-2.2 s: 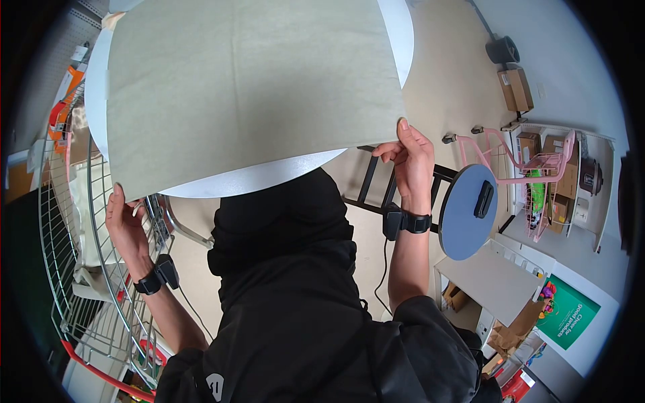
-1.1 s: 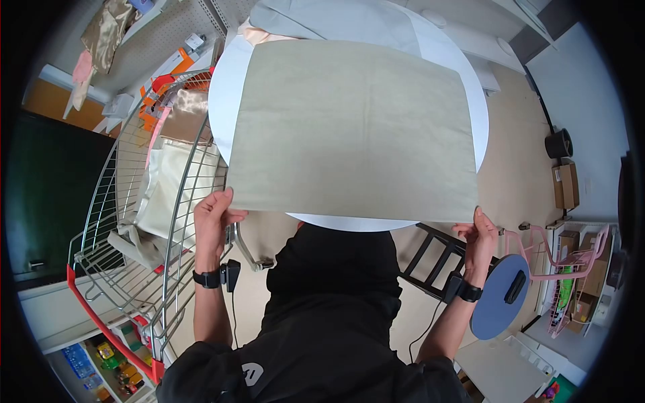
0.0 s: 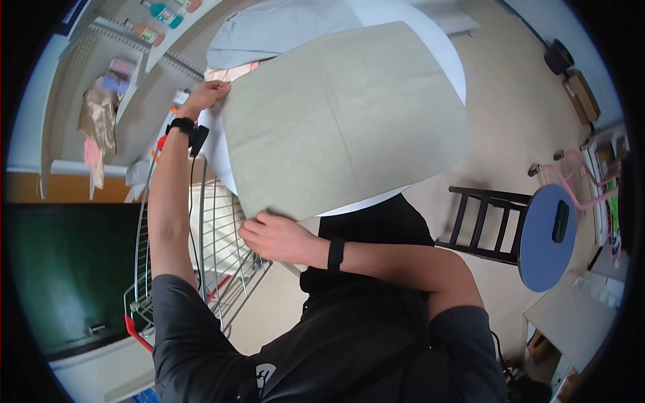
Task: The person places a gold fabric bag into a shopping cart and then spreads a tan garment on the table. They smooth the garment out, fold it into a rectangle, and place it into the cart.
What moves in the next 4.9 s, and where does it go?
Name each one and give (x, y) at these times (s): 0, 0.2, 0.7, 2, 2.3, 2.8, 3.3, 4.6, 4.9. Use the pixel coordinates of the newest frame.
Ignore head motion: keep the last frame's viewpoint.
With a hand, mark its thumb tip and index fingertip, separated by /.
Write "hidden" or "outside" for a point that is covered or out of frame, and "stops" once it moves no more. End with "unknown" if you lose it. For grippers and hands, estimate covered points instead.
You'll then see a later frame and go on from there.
tan-green cloth: (338, 116) (338, 119) (337, 118) (294, 143) (319, 119) (354, 119) (357, 124) (372, 131) (374, 128)
left hand: (231, 86)/(230, 91) (227, 89)/(228, 93) (225, 88)/(227, 87) (165, 86)/(172, 84) (198, 34)/(214, 30) (345, 10)/(347, 11) (371, 25)/(368, 27) (373, 32)/(367, 35) (370, 31)/(365, 35)
right hand: (265, 241)/(262, 234) (267, 241)/(266, 237) (256, 237)/(259, 229) (215, 259)/(210, 251) (308, 211)/(301, 205) (437, 172)/(435, 157) (440, 176)/(437, 171) (465, 157)/(462, 159) (472, 156)/(470, 159)

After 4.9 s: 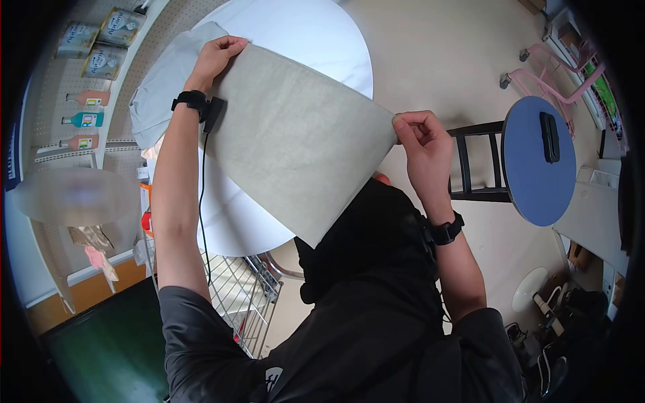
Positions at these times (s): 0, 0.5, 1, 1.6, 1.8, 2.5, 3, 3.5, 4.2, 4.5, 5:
tan-green cloth: (295, 134) (296, 133) (291, 138) (292, 136) (291, 136) (282, 124) (264, 141) (266, 142) (266, 152) (266, 151) (276, 182)
left hand: (245, 42)/(245, 46) (248, 38)/(245, 44) (332, 87)/(335, 71) (342, 88)/(335, 81) (339, 85)/(331, 79) (285, 190)/(268, 143) (301, 226)/(304, 200) (293, 231)/(292, 202) (269, 244)/(282, 215) (271, 242)/(281, 212) (273, 274)/(278, 252)
right hand: (398, 120)/(398, 123) (399, 118)/(396, 110) (382, 110)/(383, 112) (389, 108)/(382, 119) (389, 109)/(381, 119) (388, 114)/(386, 129) (396, 123)/(358, 108) (390, 132)/(347, 123) (387, 139)/(336, 145) (375, 139)/(329, 143) (376, 204)/(354, 201)

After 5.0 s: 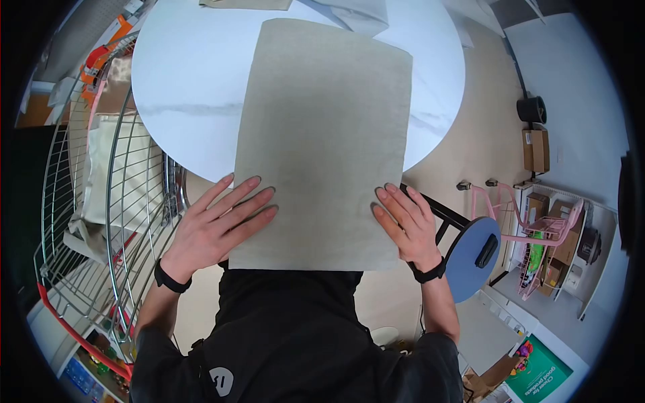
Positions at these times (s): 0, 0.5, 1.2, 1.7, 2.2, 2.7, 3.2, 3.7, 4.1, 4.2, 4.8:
tan-green cloth: (324, 136) (329, 118) (317, 155) (324, 175) (331, 141) (325, 122) (320, 115) (320, 116) (324, 122) (323, 122) (319, 128)
left hand: (244, 227)/(273, 208) (242, 179)/(290, 159) (243, 233)/(255, 202) (244, 229)/(267, 199) (242, 87)/(257, 87) (270, 41)/(254, 51) (275, 43)/(252, 53) (272, 41)/(258, 40) (279, 65)/(279, 56) (278, 59)/(278, 54) (276, 72)/(256, 69)
right hand: (392, 223)/(377, 207) (389, 188)/(364, 170) (375, 227)/(377, 202) (392, 217)/(394, 181) (422, 131)/(414, 128) (406, 71)/(399, 84) (393, 71)/(399, 81) (390, 74)/(398, 79) (384, 79)/(393, 80) (381, 77)/(395, 83) (373, 93)/(386, 79)

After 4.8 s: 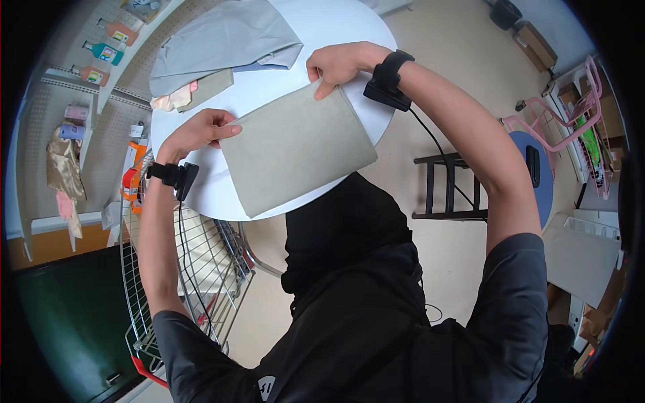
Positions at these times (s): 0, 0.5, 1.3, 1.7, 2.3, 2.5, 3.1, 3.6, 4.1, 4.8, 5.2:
tan-green cloth: (297, 146) (262, 101) (291, 131) (288, 130) (294, 131) (292, 132) (290, 137) (292, 137) (295, 132) stops
left hand: (242, 128)/(233, 133) (190, 87)/(188, 93) (245, 190)/(242, 186) (283, 189)/(280, 177) (327, 179)/(330, 162) (354, 196)/(365, 173) (347, 193)/(353, 171) (329, 203)/(332, 183) (261, 190)/(266, 176) (246, 203)/(248, 191) (243, 202)/(245, 188)
right hand: (317, 98)/(323, 81) (290, 39)/(306, 40) (353, 171)/(349, 163) (362, 155)/(353, 138) (368, 156)/(354, 146) (363, 155)/(352, 144) (367, 167)/(351, 155) (367, 168)/(356, 161) (362, 161)/(360, 159) stops

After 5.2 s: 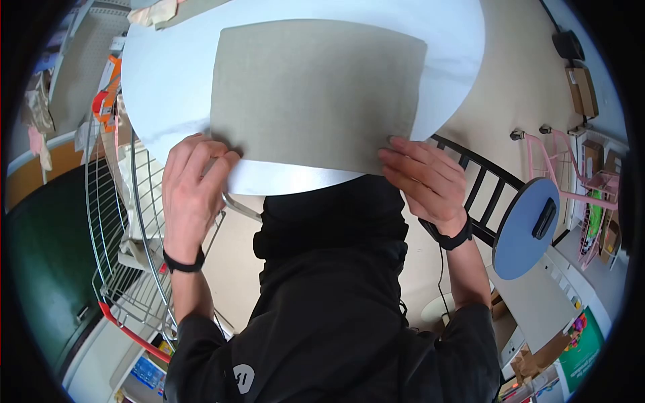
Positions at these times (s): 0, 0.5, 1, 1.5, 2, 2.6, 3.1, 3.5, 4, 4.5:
left hand: (221, 174)/(226, 158) (390, 184)/(399, 106) (384, 175)/(409, 112) unknown
right hand: (392, 168)/(393, 168) (404, 180)/(399, 172) (420, 67)/(414, 27) (426, 71)/(405, 38) (430, 46)/(425, 40) (437, 20)/outside (382, 80)/(383, 18) (391, 78)/(399, 20) (327, 131)/(356, 47) (341, 131)/(365, 48)

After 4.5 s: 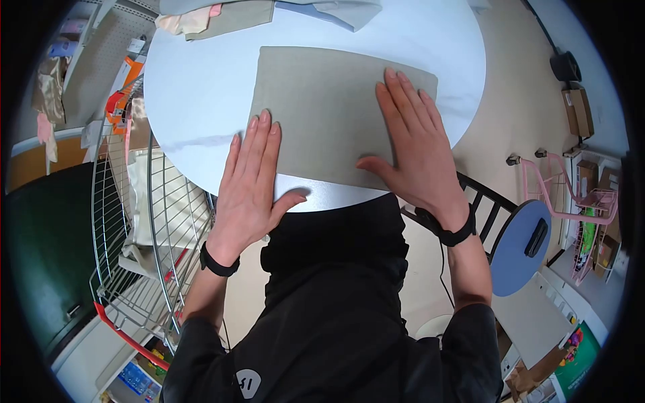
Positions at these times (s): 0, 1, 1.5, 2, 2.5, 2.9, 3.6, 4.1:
left hand: (304, 193)/(273, 123) (327, 110)/(337, 45) (305, 102)/(305, 37) (333, 151)/(348, 83) unknown
right hand: (360, 158)/(386, 87) (361, 122)/(400, 61) (366, 121)/(408, 63) (348, 142)/(382, 80) (353, 143)/(384, 81) (388, 120)/(420, 70) (434, 140)/(461, 105) (424, 151)/(446, 119)

